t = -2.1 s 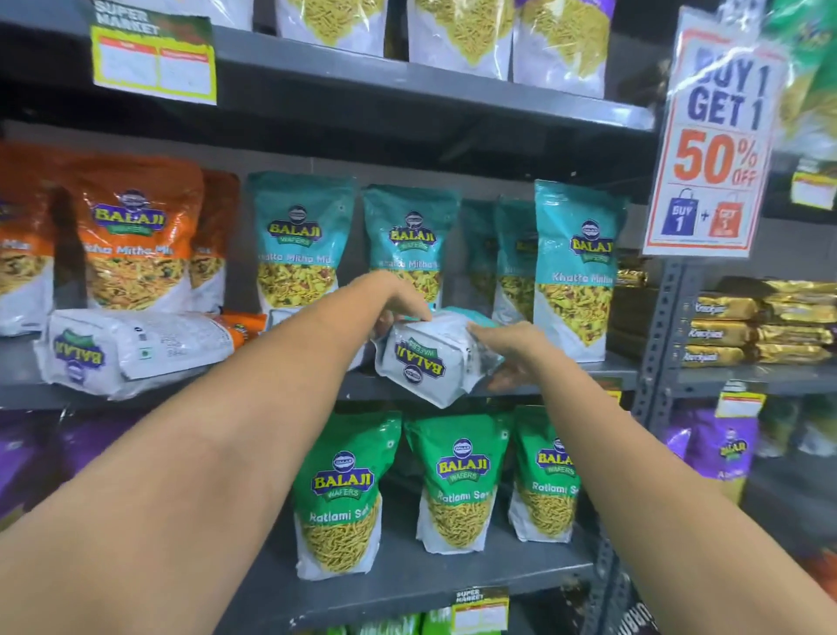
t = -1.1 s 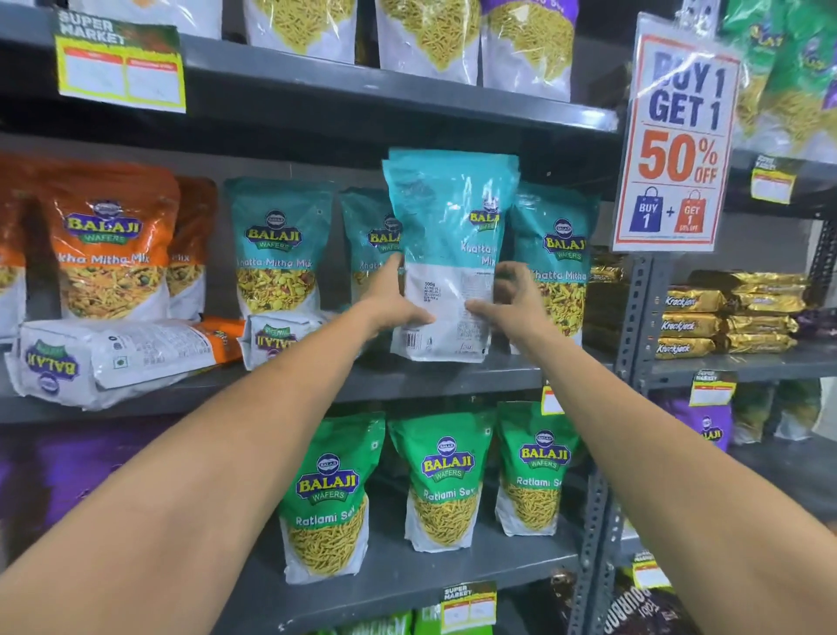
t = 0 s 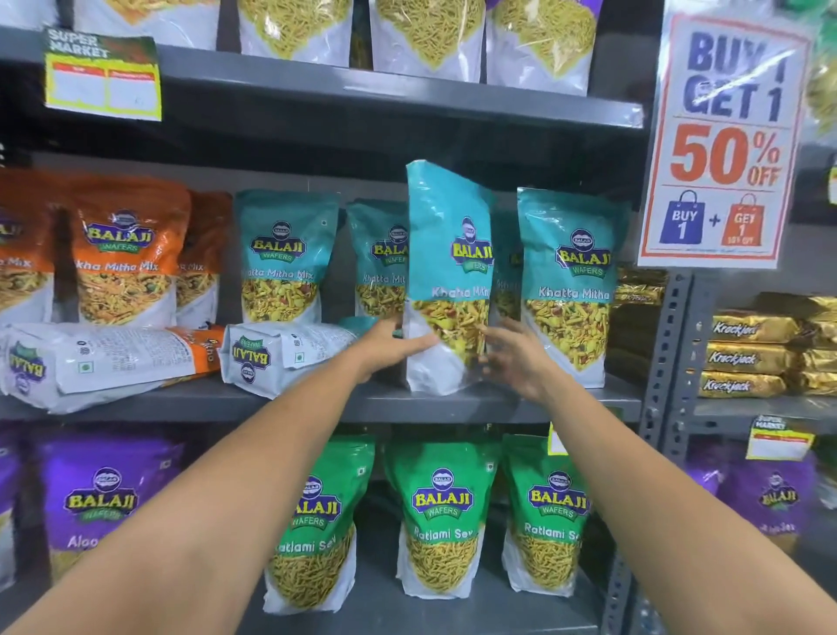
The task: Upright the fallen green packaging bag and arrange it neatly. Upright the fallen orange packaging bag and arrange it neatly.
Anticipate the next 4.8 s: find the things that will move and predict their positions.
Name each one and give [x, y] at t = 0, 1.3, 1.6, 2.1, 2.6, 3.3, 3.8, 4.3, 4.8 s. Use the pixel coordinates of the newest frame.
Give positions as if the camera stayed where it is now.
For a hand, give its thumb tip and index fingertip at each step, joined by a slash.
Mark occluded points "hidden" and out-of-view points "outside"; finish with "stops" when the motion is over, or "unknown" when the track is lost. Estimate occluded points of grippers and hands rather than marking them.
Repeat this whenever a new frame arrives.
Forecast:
teal Balaji snack bag: [293, 356] [275, 356] [272, 339] [276, 275] [287, 276] stops
orange Balaji snack bag: [105, 363] [105, 363] [105, 363] [105, 363] [105, 363] [105, 363] [136, 362] [128, 335] [104, 275]
left hand: [438, 341]/[421, 328] [293, 326]/[277, 358] [271, 326]/[261, 326] [263, 338]/[254, 291] [255, 339]/[254, 324] [265, 334]/[272, 323] [110, 328]/[94, 343] [93, 314]/[93, 321] [59, 317]/[64, 284]
right hand: [473, 333]/[489, 325] [303, 337]/[320, 360] [298, 342]/[335, 336] [302, 338]/[334, 303] [325, 327]/[319, 325] [315, 323]/[330, 325] [138, 330]/[178, 359] [129, 351]/[156, 345] [111, 321]/[128, 296]

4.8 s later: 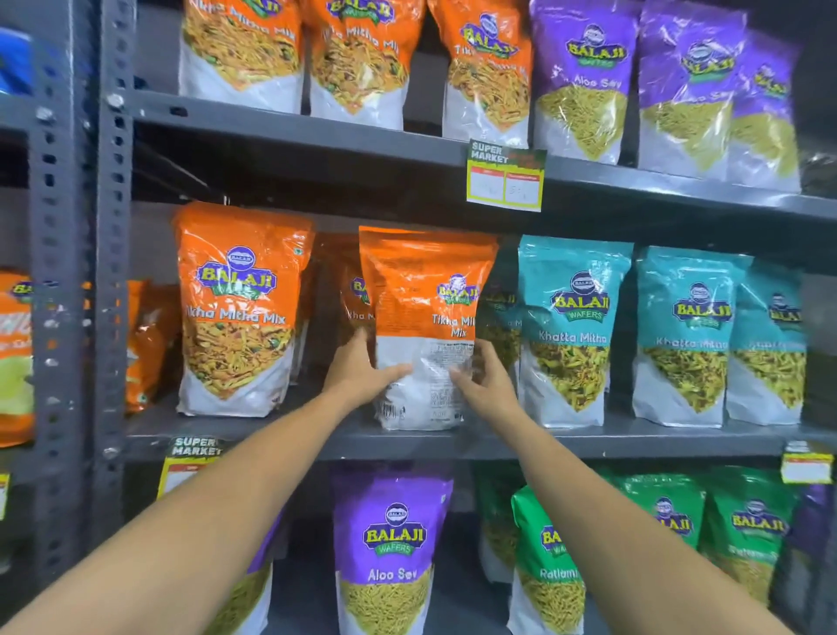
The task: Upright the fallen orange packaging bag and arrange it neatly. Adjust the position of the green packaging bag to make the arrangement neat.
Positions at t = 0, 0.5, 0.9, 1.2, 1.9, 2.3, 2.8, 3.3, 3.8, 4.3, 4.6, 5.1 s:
teal Balaji snack bag: [569, 331] [569, 331] [569, 331] [569, 331] [569, 331] [569, 331] [569, 331] [569, 331] [569, 331] [569, 331] [561, 328] [522, 326]
orange Balaji snack bag: [424, 329] [421, 330] [407, 324] [408, 326] [401, 322] [399, 321] [398, 322] [392, 322] stops
left hand: [415, 368]/[383, 336] [412, 371]/[413, 355] [379, 391]/[377, 363] [357, 263]/[350, 270] [413, 376]/[357, 346] [335, 333]/[340, 333] [333, 338]/[336, 339] [319, 339]/[323, 338] [344, 346]/[333, 343] [451, 390]/[438, 401] [511, 358]/[502, 366] [500, 352]/[479, 354]
right hand: [451, 370]/[459, 348] [440, 368]/[449, 363] [438, 360]/[442, 357] [402, 374]/[431, 348] [456, 273]/[451, 282] [450, 312]/[446, 320] [443, 330]/[438, 332] [439, 334]/[429, 339] [426, 344]/[407, 351] [539, 385]/[548, 407] [593, 370]/[594, 365] [561, 371]/[555, 375]

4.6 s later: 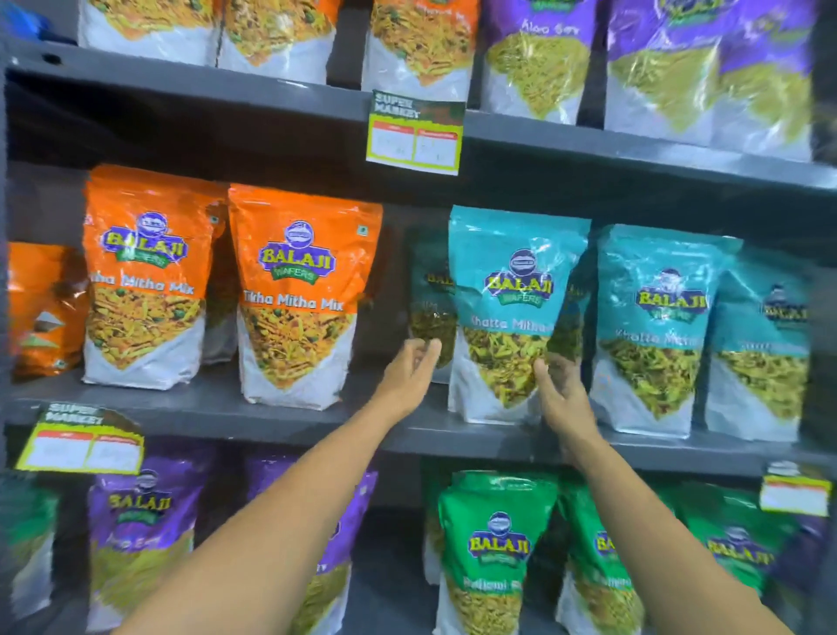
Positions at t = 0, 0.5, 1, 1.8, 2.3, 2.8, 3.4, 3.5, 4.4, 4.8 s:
teal Balaji snack bag: [658, 330] [658, 330] [658, 330] [658, 330] [658, 330] [658, 330] [658, 330] [658, 330] [633, 327] [611, 327]
teal Balaji snack bag: [510, 316] [468, 311] [467, 313] [464, 313] [461, 314] [464, 312] [465, 309] [465, 310] [472, 308] [472, 308]
left hand: [436, 343]/[434, 353] [430, 338]/[419, 339] [415, 350]/[411, 346] [406, 346]/[410, 345] [410, 286]/[413, 283] [400, 285]/[405, 289] [413, 328]/[415, 330] [411, 331]/[414, 340] [646, 362]/[581, 353] [647, 389]/[567, 357]
right hand: [536, 363]/[544, 358] [497, 362]/[497, 367] [500, 349]/[499, 354] [512, 354]/[513, 361] [519, 290]/[517, 290] [526, 296]/[523, 299] [506, 339]/[484, 342] [507, 342]/[486, 350] [681, 370]/[665, 373] [668, 361]/[658, 370]

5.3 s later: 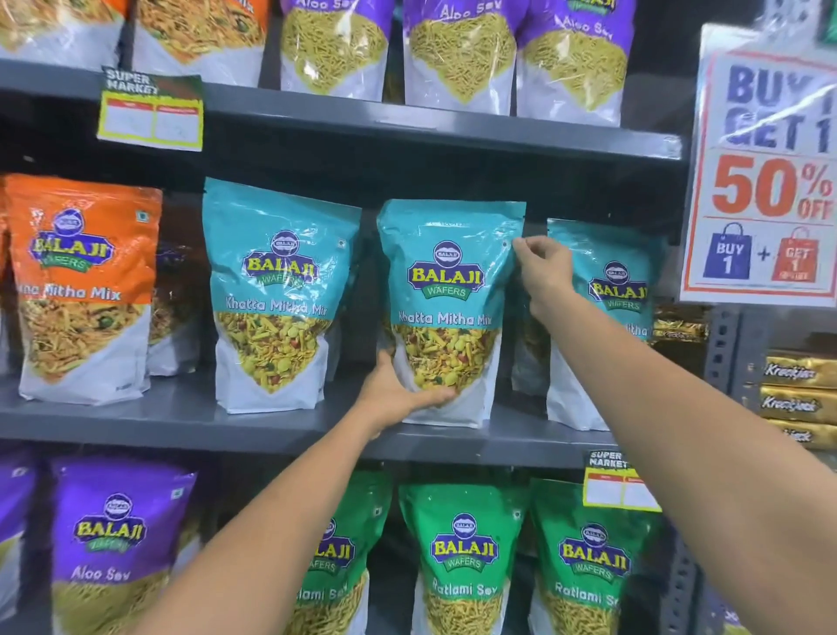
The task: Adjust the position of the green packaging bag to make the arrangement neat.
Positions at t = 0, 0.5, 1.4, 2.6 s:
left hand: [457, 392]/[403, 350] [383, 264]/[390, 264] [379, 344]/[379, 349] [239, 357]/[220, 349]
right hand: [515, 239]/[509, 248] [441, 375]/[474, 358] [479, 365]/[501, 360] [299, 378]/[314, 358]

